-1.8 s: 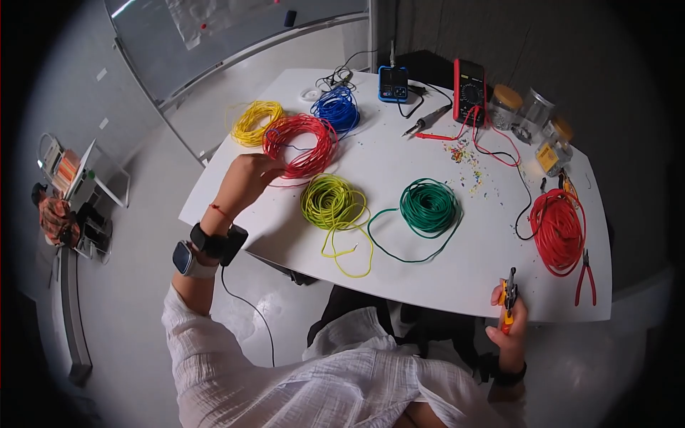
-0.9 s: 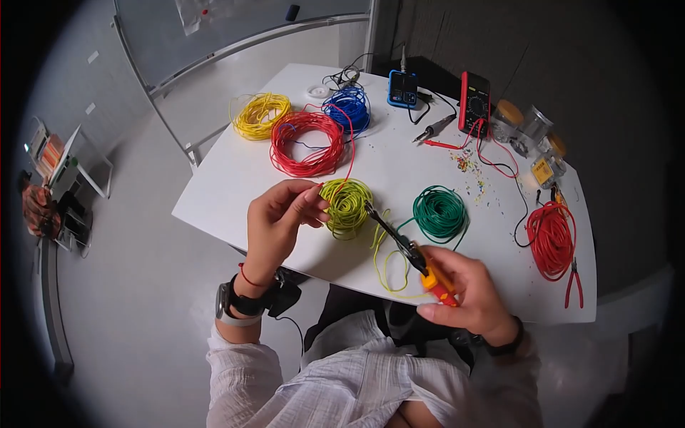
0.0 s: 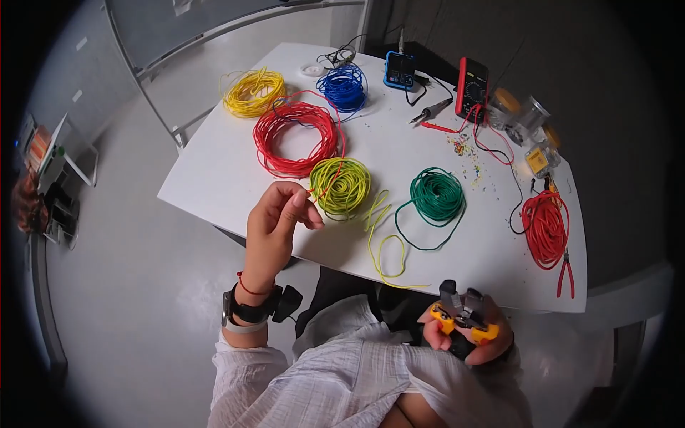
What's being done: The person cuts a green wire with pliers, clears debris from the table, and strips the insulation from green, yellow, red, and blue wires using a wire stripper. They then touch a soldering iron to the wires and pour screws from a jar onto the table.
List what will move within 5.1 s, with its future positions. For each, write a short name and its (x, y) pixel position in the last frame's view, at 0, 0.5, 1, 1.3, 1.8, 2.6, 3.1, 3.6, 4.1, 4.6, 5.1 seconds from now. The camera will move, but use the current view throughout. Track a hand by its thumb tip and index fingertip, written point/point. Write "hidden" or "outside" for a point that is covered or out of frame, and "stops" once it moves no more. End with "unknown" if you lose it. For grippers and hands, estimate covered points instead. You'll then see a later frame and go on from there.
wire stripper with yellow and red handles: (463, 315) (520, 203) (481, 123) (456, 130) (437, 142) (426, 149) (422, 146) (420, 145) (418, 147) (439, 151) (441, 144)
large round coil of red wire: (296, 139) (302, 141) (303, 125) (313, 115) (312, 113) (324, 108) (332, 108) (339, 106) (340, 106) (279, 129) (278, 132)
left hand: (300, 192)/(306, 196) (292, 130)/(292, 129) (395, 65)/(391, 69) (398, 74)/(397, 83) (401, 99)/(399, 106) (400, 113)/(402, 117) (398, 116)/(401, 112) (396, 117)/(398, 116) (396, 116)/(398, 116) (403, 114)/(408, 118) (405, 115)/(406, 125)
right hand: (474, 362)/(427, 312) (500, 245)/(500, 195) (472, 162)/(480, 119) (468, 163)/(440, 144) (450, 178)/(422, 156) (424, 192)/(436, 142) (423, 192)/(440, 139) (425, 188)/(444, 138) (425, 185)/(441, 138) (433, 184)/(440, 142) (440, 174)/(447, 139)

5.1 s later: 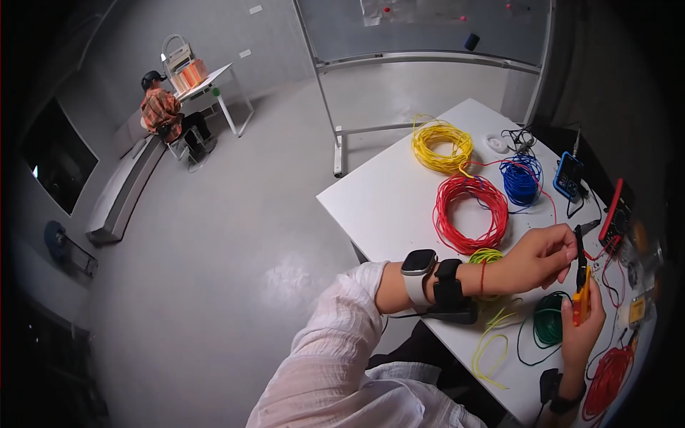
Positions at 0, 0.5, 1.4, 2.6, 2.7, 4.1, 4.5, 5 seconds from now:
wire stripper with yellow and red handles: (581, 278) (581, 276) (586, 273) (612, 272) (611, 272) (611, 266) (608, 269) (606, 270)
left hand: (574, 252)/(569, 259) (571, 247)/(568, 252) (570, 237)/(566, 240) (568, 240)/(566, 249) (567, 240)/(566, 249) (569, 241)/(567, 251) (563, 227)/(559, 242) (561, 232)/(568, 241)
right hand: (568, 305)/(587, 275) (565, 301)/(578, 274) (572, 304)/(578, 274) (602, 295)/(607, 270) (599, 298)/(605, 270) (593, 297)/(602, 272) (592, 296)/(597, 274) (592, 298)/(597, 275)

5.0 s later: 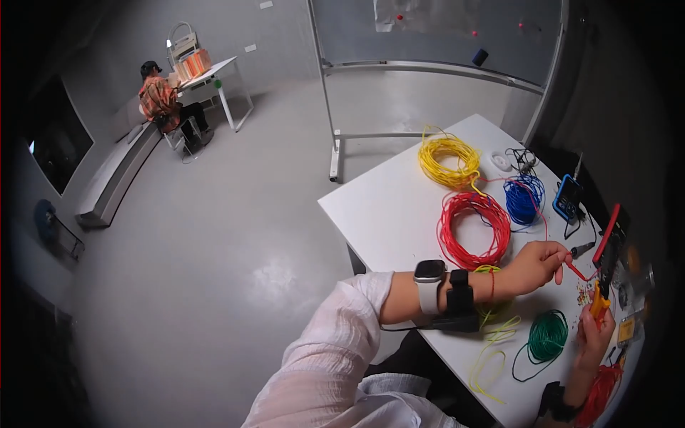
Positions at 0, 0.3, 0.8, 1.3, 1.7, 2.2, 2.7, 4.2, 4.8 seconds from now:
wire stripper with yellow and red handles: (601, 291) (616, 318) hidden hidden hidden (626, 331) (595, 347) (585, 347) (586, 344)
left hand: (563, 254)/(569, 262) (557, 256)/(557, 264) (415, 246)/(433, 231) (386, 233)/(389, 226) (386, 236)/(391, 228) (382, 232)/(389, 227) (383, 234)/(388, 230) (372, 214)/(378, 207) (396, 226)/(396, 219)
right hand: (588, 317)/(593, 296) (592, 346)/(607, 311) (618, 367)/(629, 322) (603, 404)/(610, 363) (602, 398)/(616, 355) (592, 378)/(612, 334) (574, 387)/(599, 340) (568, 380)/(598, 338) (570, 374)/(599, 333)

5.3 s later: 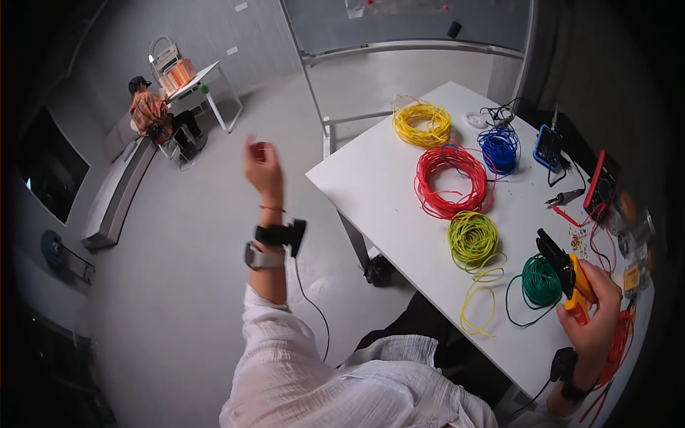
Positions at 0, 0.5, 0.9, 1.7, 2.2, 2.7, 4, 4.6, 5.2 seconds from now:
wire stripper with yellow and red handles: (569, 278) (585, 264) (582, 258) (577, 234) (569, 226) (565, 225) (588, 234) (585, 234) (585, 245)
left hand: (274, 147)/(259, 136) (285, 160)/(290, 158) (231, 157)/(212, 146) (457, 187)/(458, 181) (499, 133)/(499, 146) (522, 167)/(522, 179) (419, 140)/(419, 135) (388, 155)/(392, 142) (286, 150)/(254, 145)
right hand: (562, 313)/(584, 262) (573, 301)/(595, 256) (566, 300)/(587, 253) (571, 273)/(584, 236) (565, 258)/(575, 232) (559, 253)/(571, 228) (580, 268)/(590, 230) (576, 274)/(588, 235) (577, 280)/(591, 238)

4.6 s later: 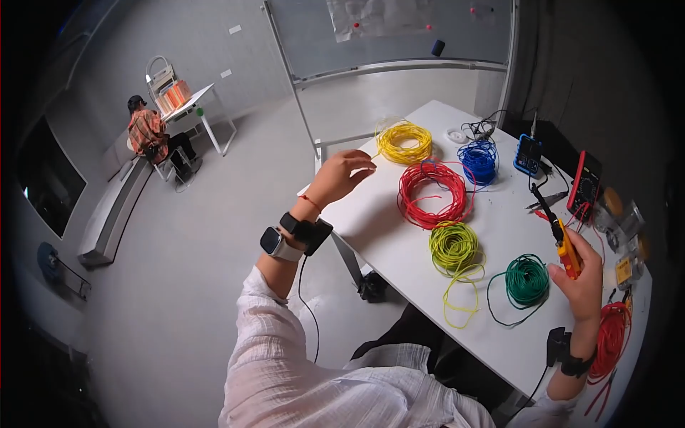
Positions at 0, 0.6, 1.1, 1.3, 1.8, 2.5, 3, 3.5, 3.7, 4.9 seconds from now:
wire stripper with yellow and red handles: (559, 230) (560, 240) (551, 243) (549, 242) (546, 233) (534, 225) (525, 229) (522, 231) stops
left hand: (370, 173)/(374, 162) (278, 172)/(249, 167) (306, 165)/(291, 148) (404, 207)/(406, 193) (450, 188)/(448, 195) (503, 201)/(512, 203) (500, 208)/(504, 209) (501, 213)/(505, 214) stops
right hand: (553, 268)/(563, 231) (554, 274)/(566, 233) (550, 276)/(560, 235) (546, 274)/(559, 234) (545, 264)/(559, 231) (531, 252)/(540, 233) (526, 253)/(538, 229) (524, 256)/(539, 228) (523, 257)/(539, 228) (520, 260)/(536, 235)

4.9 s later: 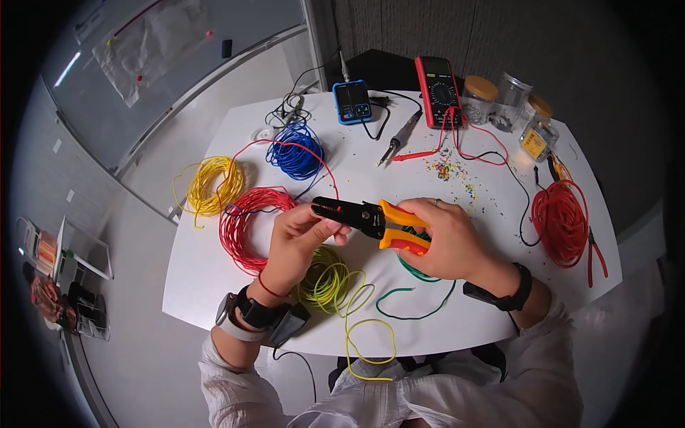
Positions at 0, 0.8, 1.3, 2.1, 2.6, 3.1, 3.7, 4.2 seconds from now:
wire stripper with yellow and red handles: (378, 223) (380, 217) (379, 209) (375, 209) (390, 213) (379, 218) (375, 222) (381, 216)
left hand: (334, 222)/(344, 220) (331, 217)/(341, 220) (326, 209)/(337, 212) (326, 206)/(334, 210) (329, 216)/(340, 225) (323, 203)/(336, 212) (327, 210)/(339, 214) (308, 204)/(323, 208)
right hand: (399, 249)/(402, 209) (407, 240)/(415, 211) (411, 229)/(411, 206) (403, 237)/(401, 214) (423, 217)/(428, 194) (403, 259)/(395, 243) (389, 255)/(393, 207) (393, 250)/(401, 200)

